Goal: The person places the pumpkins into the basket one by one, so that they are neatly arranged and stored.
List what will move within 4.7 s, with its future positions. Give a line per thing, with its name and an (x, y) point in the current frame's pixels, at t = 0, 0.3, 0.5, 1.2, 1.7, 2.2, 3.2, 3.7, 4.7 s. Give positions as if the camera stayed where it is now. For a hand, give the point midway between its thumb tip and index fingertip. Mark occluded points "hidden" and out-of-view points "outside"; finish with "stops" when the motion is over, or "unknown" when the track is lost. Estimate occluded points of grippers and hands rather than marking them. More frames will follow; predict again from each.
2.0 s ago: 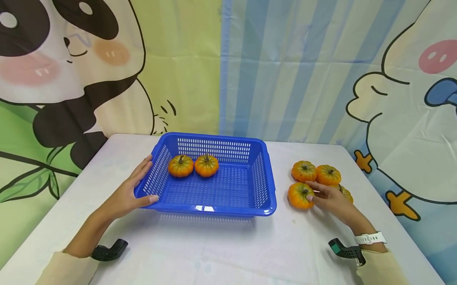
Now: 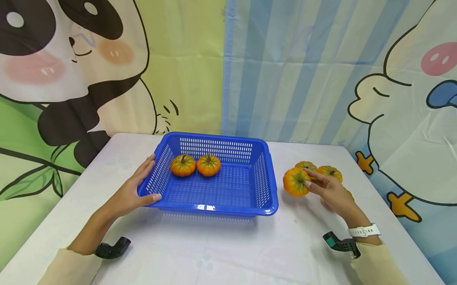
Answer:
small orange pumpkin: (297, 182) (293, 178) (288, 175) (288, 166) (277, 159) (261, 155) (233, 144) (229, 152) (233, 163)
right hand: (303, 177) (298, 172) (294, 170) (294, 160) (283, 153) (265, 148) (236, 136) (230, 145) (232, 157)

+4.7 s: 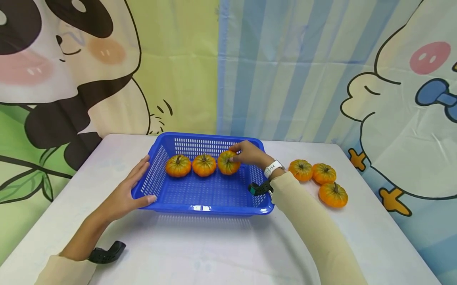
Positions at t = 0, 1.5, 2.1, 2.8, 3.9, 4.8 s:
right hand: (227, 157) (232, 150) (243, 144) (256, 149) (282, 155) (309, 153)

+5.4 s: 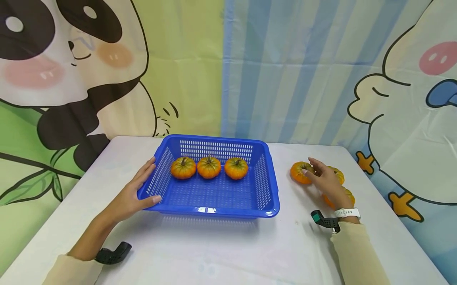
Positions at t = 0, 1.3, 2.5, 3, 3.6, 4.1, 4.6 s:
small orange pumpkin: (303, 173) (299, 171) (295, 162) (288, 155) (275, 149) (257, 145) (238, 150)
right hand: (305, 164) (303, 170) (299, 160) (289, 154) (275, 147) (256, 143) (237, 147)

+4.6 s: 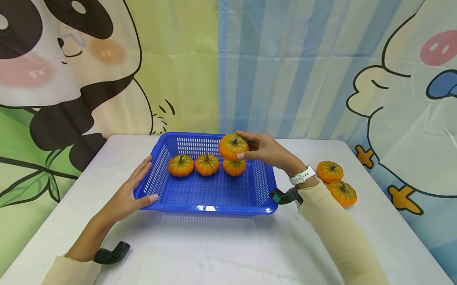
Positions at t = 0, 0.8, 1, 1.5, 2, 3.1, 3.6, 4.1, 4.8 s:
small orange pumpkin: (233, 147) (209, 155) (203, 158) (189, 168) (182, 176) (185, 192) (184, 190) (180, 192) (174, 195)
right hand: (234, 144) (208, 152) (201, 154) (188, 165) (180, 173) (182, 188) (184, 185) (185, 185) (185, 190)

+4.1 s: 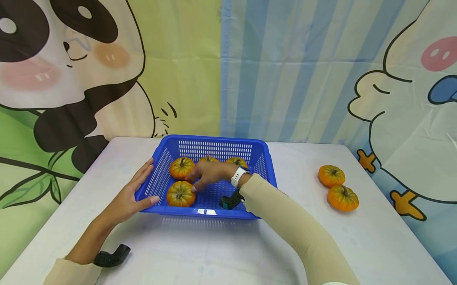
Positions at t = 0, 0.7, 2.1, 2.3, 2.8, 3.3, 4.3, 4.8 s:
right hand: (186, 187) (187, 193) (196, 173) (205, 171) (225, 168) (255, 168) (328, 179) (362, 178)

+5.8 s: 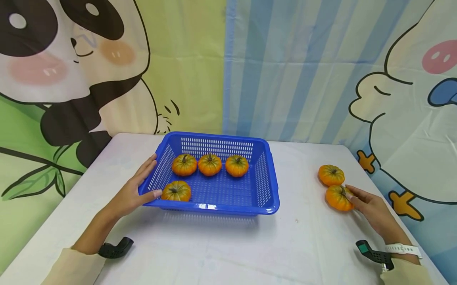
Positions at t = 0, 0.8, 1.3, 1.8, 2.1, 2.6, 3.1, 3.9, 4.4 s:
small orange pumpkin: (340, 198) (320, 195) (313, 194) (305, 183) (294, 177) (278, 171) (262, 165) (238, 164) (228, 164)
right hand: (345, 192) (325, 188) (317, 186) (309, 175) (299, 169) (283, 162) (265, 156) (237, 155) (226, 154)

